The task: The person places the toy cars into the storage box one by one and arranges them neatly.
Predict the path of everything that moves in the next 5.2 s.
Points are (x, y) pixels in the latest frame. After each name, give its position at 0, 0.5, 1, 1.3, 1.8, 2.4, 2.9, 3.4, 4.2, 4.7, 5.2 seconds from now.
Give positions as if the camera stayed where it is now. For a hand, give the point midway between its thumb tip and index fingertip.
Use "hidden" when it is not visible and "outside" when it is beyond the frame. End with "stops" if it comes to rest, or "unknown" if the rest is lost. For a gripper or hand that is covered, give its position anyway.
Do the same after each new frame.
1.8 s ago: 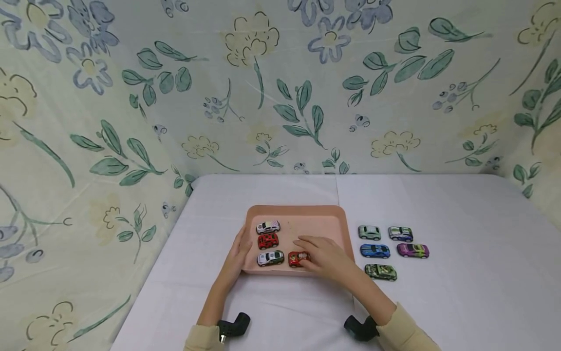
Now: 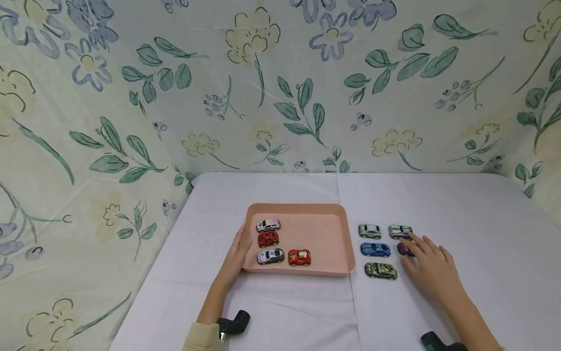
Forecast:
purple and green toy car: (411, 250) (411, 249) (409, 246) (397, 242) (336, 235) (295, 236) stops
right hand: (408, 250) (411, 250) (410, 248) (394, 244) (337, 240) (292, 238) (291, 241) (294, 238) (313, 242) (345, 244) (385, 239)

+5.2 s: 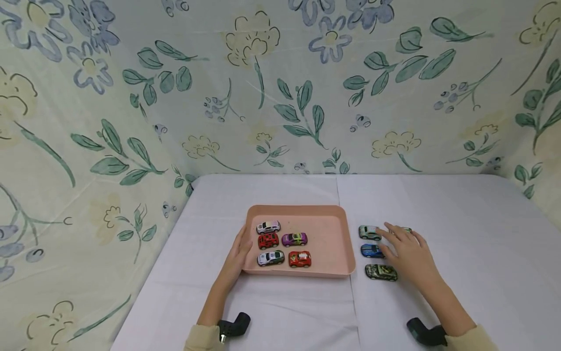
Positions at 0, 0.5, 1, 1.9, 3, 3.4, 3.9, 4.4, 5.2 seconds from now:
white, green and blue striped toy car: (401, 232) (400, 234) (401, 234) (390, 229) (304, 224) (295, 221) stops
right hand: (385, 240) (400, 236) (401, 238) (390, 231) (301, 224) (291, 223) (292, 227) (294, 222) (300, 218)

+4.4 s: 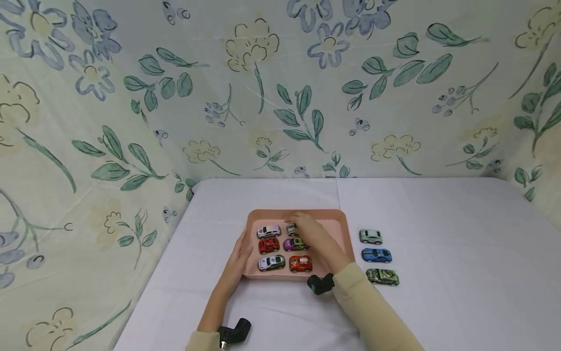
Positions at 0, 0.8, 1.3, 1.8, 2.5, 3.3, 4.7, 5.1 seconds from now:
green camouflage toy car: (382, 277) (382, 277) (382, 277) (382, 277) (382, 277) (382, 276) (342, 256) (331, 263)
right hand: (294, 226) (300, 222) (311, 237) (338, 251) (377, 275) (385, 281) (346, 263) (333, 267)

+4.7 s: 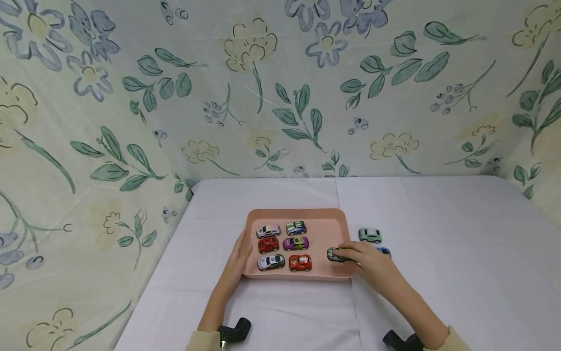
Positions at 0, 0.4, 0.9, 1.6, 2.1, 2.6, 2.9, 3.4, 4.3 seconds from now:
green camouflage toy car: (341, 254) (331, 262) stops
right hand: (345, 262) (332, 266) (331, 269) (337, 256) (361, 254) (376, 255) (377, 257) (377, 261) (385, 256)

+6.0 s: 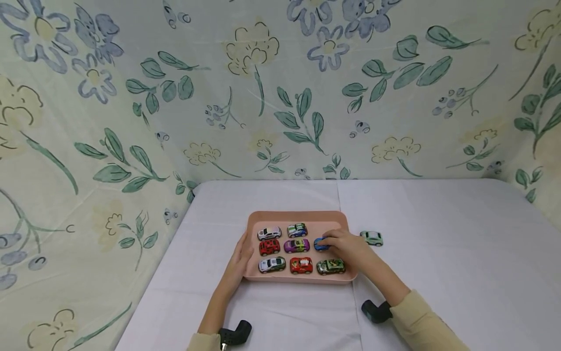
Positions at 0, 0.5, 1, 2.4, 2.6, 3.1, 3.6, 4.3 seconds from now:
mint green toy car: (372, 238) (372, 238) (372, 238) (371, 240) (371, 240) (370, 240) (368, 236) (329, 229)
right hand: (329, 249) (327, 249) (328, 242) (367, 240) (368, 241) (370, 242) (366, 238) (327, 232)

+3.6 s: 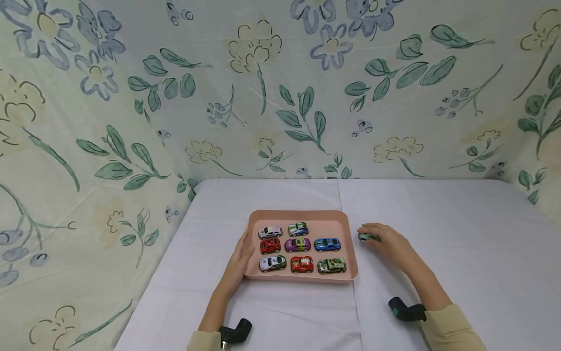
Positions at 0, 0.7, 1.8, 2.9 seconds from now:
mint green toy car: (369, 236) (331, 228) (325, 230) (324, 230)
right hand: (367, 237) (328, 231) (327, 226) unknown

